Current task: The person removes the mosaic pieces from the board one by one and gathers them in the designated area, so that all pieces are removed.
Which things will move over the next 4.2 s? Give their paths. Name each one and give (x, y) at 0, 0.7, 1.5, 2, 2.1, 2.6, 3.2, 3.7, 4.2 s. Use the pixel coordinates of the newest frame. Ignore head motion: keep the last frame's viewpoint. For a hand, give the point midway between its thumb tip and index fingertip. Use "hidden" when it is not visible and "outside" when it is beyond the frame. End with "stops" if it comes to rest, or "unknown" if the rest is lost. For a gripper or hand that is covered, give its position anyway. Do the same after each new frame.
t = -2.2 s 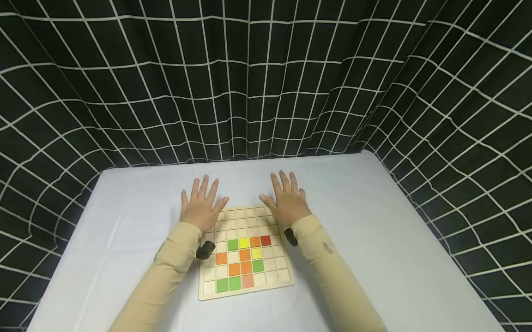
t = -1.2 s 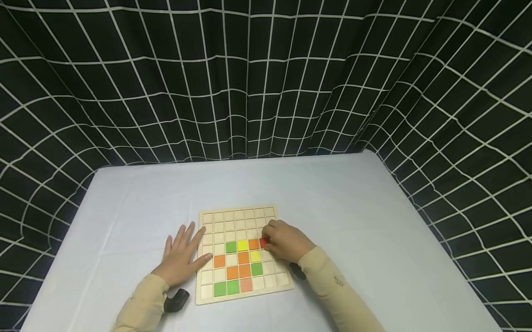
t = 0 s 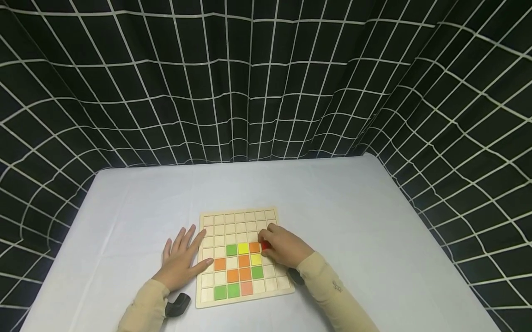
red square tile: (266, 245) (266, 245) (265, 242) (270, 236) (271, 234) (279, 224) (283, 219) stops
right hand: (266, 250) (266, 249) (267, 246) (272, 239) (273, 237) (283, 226) (289, 220) stops

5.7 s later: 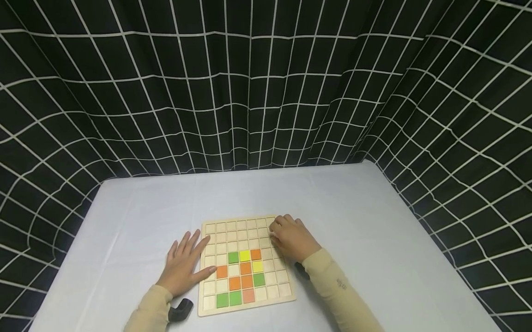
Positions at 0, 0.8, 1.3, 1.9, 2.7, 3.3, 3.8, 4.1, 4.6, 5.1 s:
right hand: (277, 236) (259, 255) (257, 257) (257, 256) (256, 256) (256, 256) (256, 254) (261, 247) (272, 236) (283, 228)

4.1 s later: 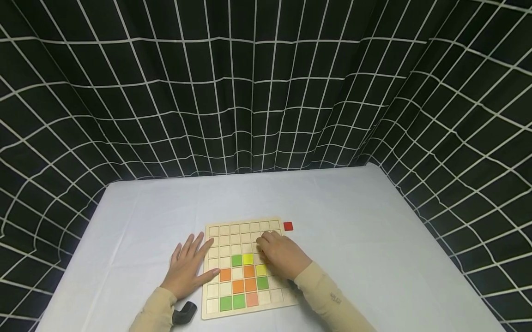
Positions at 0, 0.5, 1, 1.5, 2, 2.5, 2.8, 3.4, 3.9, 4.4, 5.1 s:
right hand: (265, 250) (275, 238) (287, 230) (299, 228) stops

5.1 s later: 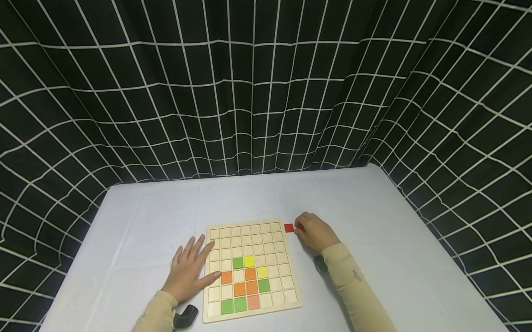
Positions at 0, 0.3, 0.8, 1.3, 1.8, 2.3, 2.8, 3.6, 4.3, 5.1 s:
yellow square tile: (263, 273) (263, 273) (263, 273) (263, 273) (263, 273) (261, 273) (260, 273) (260, 272) (260, 273) (268, 263)
right hand: (301, 230) (300, 230) (287, 242) (270, 263) (267, 272) (268, 272) (269, 273) (264, 274) (264, 276) (271, 262)

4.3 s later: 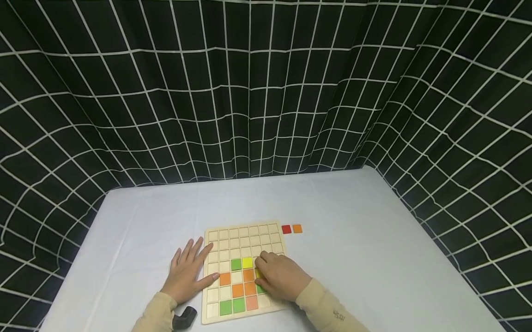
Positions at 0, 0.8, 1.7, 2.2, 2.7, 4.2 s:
yellow square tile: (258, 273) (266, 263) (285, 245) (298, 238) (308, 234) (307, 228)
right hand: (262, 276) (269, 263) (289, 246) (302, 239) (310, 234) (312, 231)

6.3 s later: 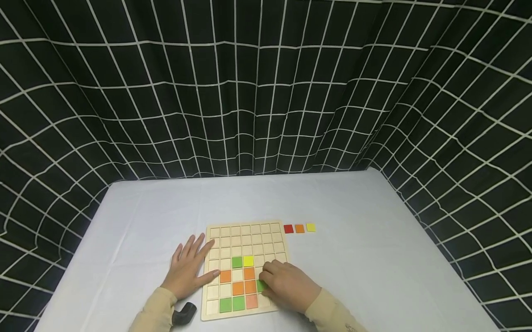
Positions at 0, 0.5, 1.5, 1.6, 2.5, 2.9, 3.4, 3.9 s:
green square tile: (261, 286) (261, 286) (260, 287) (260, 287) (272, 270) (279, 262) (289, 251) (291, 244)
right hand: (267, 287) (267, 287) (264, 288) (264, 288) (275, 268) (283, 261) (294, 251) (297, 248)

